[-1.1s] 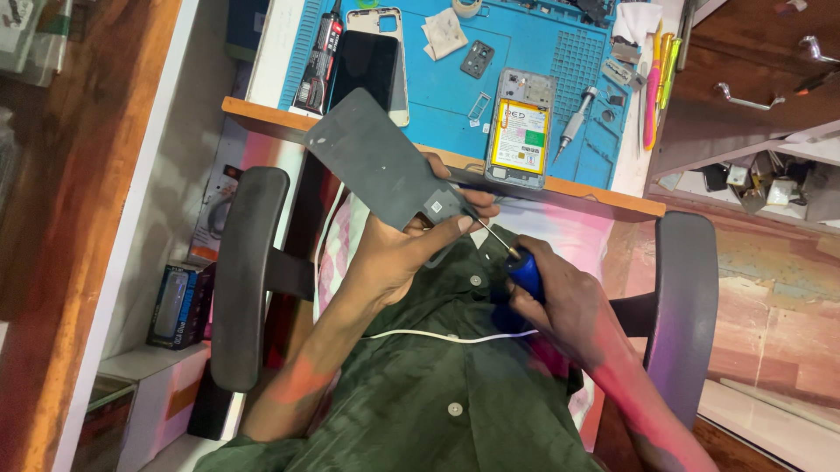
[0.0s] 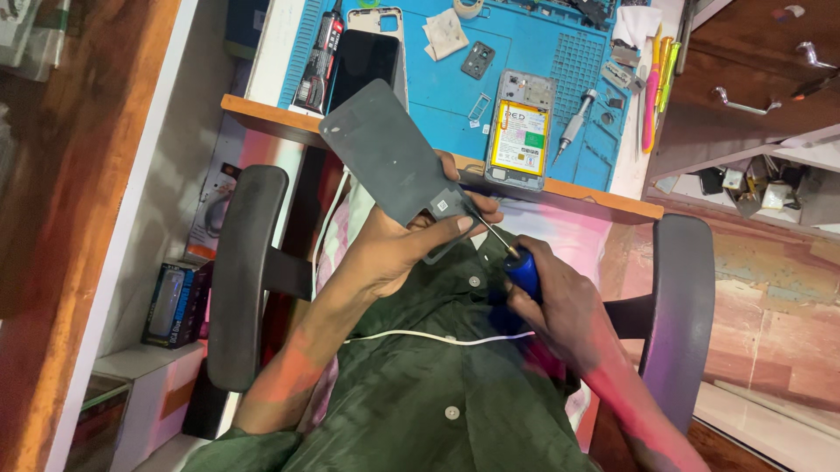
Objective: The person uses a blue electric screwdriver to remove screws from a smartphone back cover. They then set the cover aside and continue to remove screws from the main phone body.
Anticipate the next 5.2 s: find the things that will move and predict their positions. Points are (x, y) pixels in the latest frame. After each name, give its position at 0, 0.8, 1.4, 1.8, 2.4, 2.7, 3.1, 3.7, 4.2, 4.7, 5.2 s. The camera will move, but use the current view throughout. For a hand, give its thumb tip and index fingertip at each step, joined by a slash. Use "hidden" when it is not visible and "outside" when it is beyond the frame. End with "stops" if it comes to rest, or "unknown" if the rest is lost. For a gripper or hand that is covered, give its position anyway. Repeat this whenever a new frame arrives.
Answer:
dark gray phone back cover: (390, 157) (389, 192) (396, 219) (405, 252) (449, 291) (458, 291) (453, 308) (410, 279) (416, 277) (419, 296) (407, 267)
left hand: (464, 222)/(455, 175) (486, 212)/(465, 178) (484, 210)/(463, 187) (492, 214)/(479, 191) (511, 236)/(489, 224) (511, 236)/(486, 223) (510, 241)/(491, 222) (501, 231)/(512, 209) (503, 229)/(508, 207) (506, 235)/(502, 190) (487, 220)/(508, 207)
right hand: (506, 288)/(519, 240) (501, 286)/(511, 249) (491, 286)/(504, 252) (492, 289)/(502, 253) (505, 293)/(501, 261) (505, 292)/(502, 259) (510, 283)/(514, 254) (497, 291)/(507, 254) (504, 291)/(506, 251) (504, 288)/(510, 251) (494, 294)/(499, 257)

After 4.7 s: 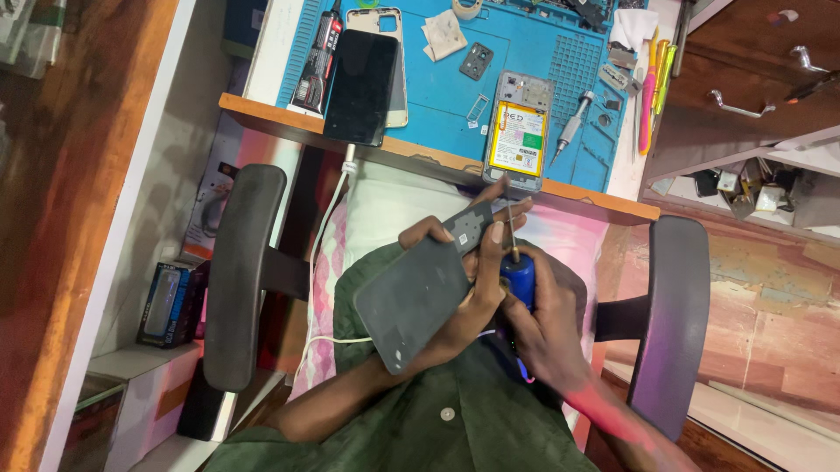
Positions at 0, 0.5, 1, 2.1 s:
dark gray phone back cover: (417, 296) (406, 267) (411, 269) (481, 131)
blue electric screwdriver: (518, 285) (511, 285) (510, 285) (557, 275)
left hand: (504, 235)/(501, 190) (485, 220)/(506, 207) (486, 224)/(496, 216) (497, 144)/(451, 80)
right hand: (502, 289)/(508, 251) (492, 295)/(497, 258) (489, 295)/(497, 259) (548, 261)/(545, 221)

